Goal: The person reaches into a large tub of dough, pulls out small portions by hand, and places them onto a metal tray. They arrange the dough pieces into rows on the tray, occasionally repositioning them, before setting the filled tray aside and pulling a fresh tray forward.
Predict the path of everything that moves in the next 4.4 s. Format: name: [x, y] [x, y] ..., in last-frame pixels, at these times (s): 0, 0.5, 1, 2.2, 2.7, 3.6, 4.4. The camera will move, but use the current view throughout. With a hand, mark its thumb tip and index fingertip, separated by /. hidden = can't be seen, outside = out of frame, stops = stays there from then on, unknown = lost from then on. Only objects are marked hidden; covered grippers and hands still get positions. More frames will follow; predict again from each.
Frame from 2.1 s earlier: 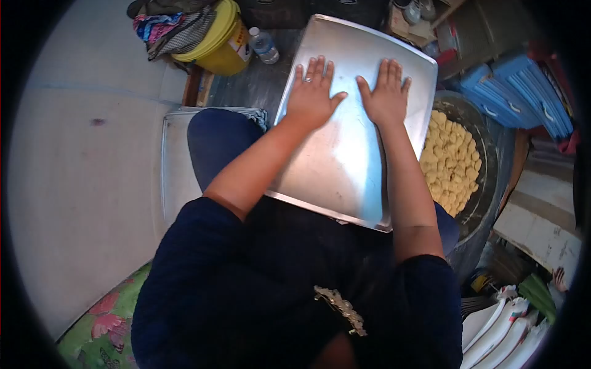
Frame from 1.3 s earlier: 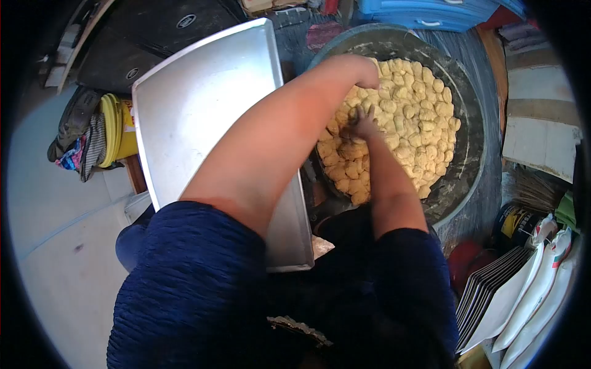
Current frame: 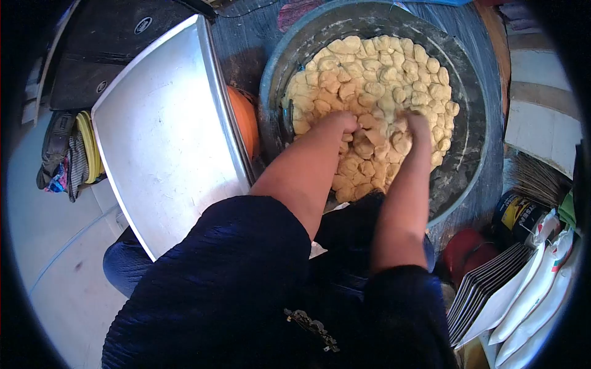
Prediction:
clump of dough pieces: hidden hidden hidden [355, 153] [354, 151] [378, 71] [180, 186]
left hand: [365, 117]/[351, 110] [364, 118]/[348, 122] [374, 140]/[354, 139] [336, 173]/[351, 127] [338, 155]/[351, 128] [346, 104]/[349, 45] [144, 243]/[131, 215]
right hand: [394, 111]/[401, 108] [389, 100]/[398, 100] [376, 128]/[378, 120] [353, 180]/[368, 131] [356, 170]/[367, 129] [391, 108]/[389, 45] [154, 216]/[139, 190]

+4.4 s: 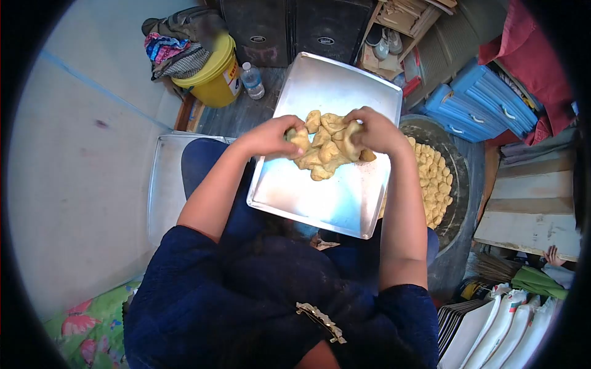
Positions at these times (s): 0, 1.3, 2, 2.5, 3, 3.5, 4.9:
clump of dough pieces: [325, 145] [336, 151] [334, 152] [332, 154] [332, 154] [332, 154] [340, 158]
dough piece: hidden [347, 67] [347, 67] [366, 83] [360, 86] stops
dough piece: hidden [350, 107] [354, 112] [379, 104] [377, 93] stops
left hand: [301, 151]/[302, 128] [319, 76]/[325, 62] [340, 81]/[345, 75] [364, 91]/[369, 81] [348, 88]/[346, 76] [306, 99]/[305, 88] [346, 131]/[347, 125]
right hand: [354, 140]/[347, 121] [365, 88]/[368, 83] [347, 114]/[349, 105] [378, 103]/[382, 92] [374, 99]/[381, 86] [331, 105]/[333, 92] [371, 102]/[372, 103]

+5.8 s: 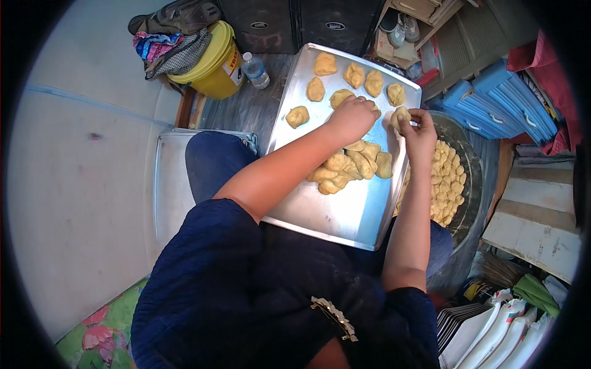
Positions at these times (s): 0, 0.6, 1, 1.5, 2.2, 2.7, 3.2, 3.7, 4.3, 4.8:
dough piece: [400, 118] [387, 123] stops
dough piece: [296, 116] [303, 122] [304, 146] [306, 120] [302, 124] stops
dough piece: hidden [349, 141] [345, 154] [333, 135] stops
dough piece: hidden hidden hidden [335, 171] [387, 152] [380, 150] stops
dough piece: hidden hidden hidden hidden hidden hidden [348, 167] [314, 167] [320, 166] [315, 166]
dough piece: hidden hidden [293, 188] [293, 188] [293, 188] [293, 188] [293, 188] [282, 191] [348, 172] [349, 173]
left hand: [366, 124]/[373, 113] [307, 133]/[311, 117] [306, 152]/[310, 138] [303, 126]/[312, 115] [359, 154]/[366, 139] [358, 154]/[361, 133] [301, 164]/[301, 149] [285, 154]/[287, 144] [316, 173]/[325, 159] [342, 194]/[348, 178]
right hand: [394, 119]/[398, 113] [372, 126]/[385, 112] [345, 158]/[350, 143] [332, 172]/[334, 158] [382, 150]/[397, 140] [379, 159]/[388, 145] [352, 171]/[358, 160] [289, 196]/[289, 184] [373, 182]/[381, 172] [374, 186]/[377, 182]

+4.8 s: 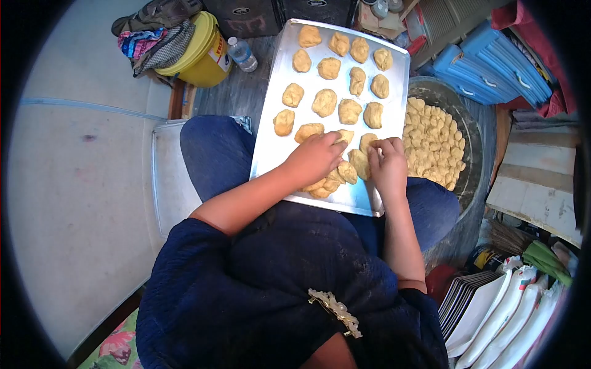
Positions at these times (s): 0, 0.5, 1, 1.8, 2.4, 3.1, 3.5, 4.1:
clump of dough pieces: [335, 176] [339, 178] [313, 183] hidden hidden hidden hidden hidden
dough piece: hidden hidden [286, 178] [267, 161] [267, 161] [270, 159] [276, 159] [272, 156]
left hand: [340, 159]/[344, 143] [332, 182]/[335, 164] [293, 188]/[291, 165] [317, 196]/[324, 183] [335, 189]/[338, 178] [274, 164]/[271, 147] [279, 163]/[275, 149] [305, 185]/[309, 167]
right hand: [371, 148]/[374, 144] [352, 187]/[362, 176] [337, 192]/[340, 169] [436, 165]/[454, 153] [354, 192]/[363, 183] [295, 182]/[294, 162] [295, 176]/[303, 160] [335, 159]/[338, 140]

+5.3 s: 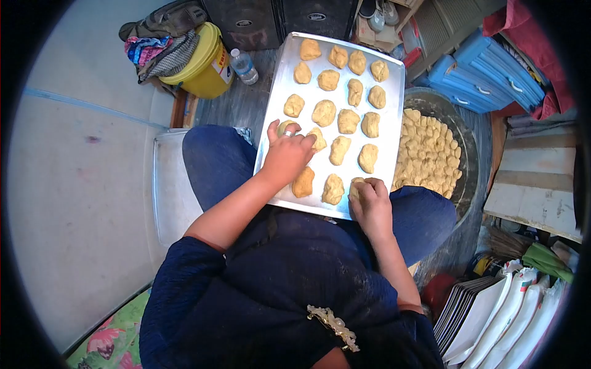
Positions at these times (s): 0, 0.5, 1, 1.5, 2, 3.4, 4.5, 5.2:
left hand: [312, 150]/[312, 140] [312, 149]/[321, 139] [308, 182]/[314, 166] [314, 134]/[325, 124] [318, 117]/[322, 105] [318, 83]/[310, 62] [300, 157]/[285, 125] [300, 106]/[297, 93]
right hand: [353, 196]/[358, 183] [356, 194]/[361, 184] [336, 204]/[341, 182] [363, 143]/[367, 125] [364, 128]/[359, 109] [353, 102]/[363, 83] [344, 160]/[365, 135] [363, 141]/[380, 118]

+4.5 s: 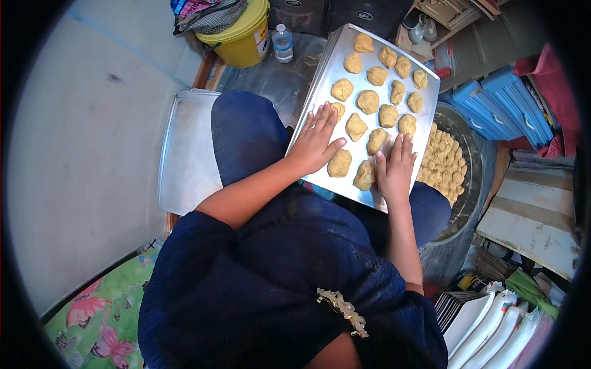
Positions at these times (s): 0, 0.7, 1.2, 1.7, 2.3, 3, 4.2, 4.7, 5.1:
metal baking tray: [190, 152] [190, 152] [190, 152] [190, 152] [190, 152] [201, 161] [283, 102] [366, 125] [367, 124]
left hand: [345, 139]/[333, 106] [349, 92]/[347, 79] [352, 90]/[343, 73] [342, 175]/[349, 160] [206, 167]/[196, 155] [195, 213]/[193, 217] [263, 177]/[267, 166] [293, 166]/[288, 150] [296, 166]/[295, 155]
right hand: [379, 152]/[402, 133] [398, 138]/[416, 121] [393, 144]/[412, 124] [354, 185]/[359, 167] [252, 186]/[219, 171] [247, 209]/[221, 193] [369, 122]/[366, 105] [417, 156]/[425, 150] [416, 158]/[429, 152]

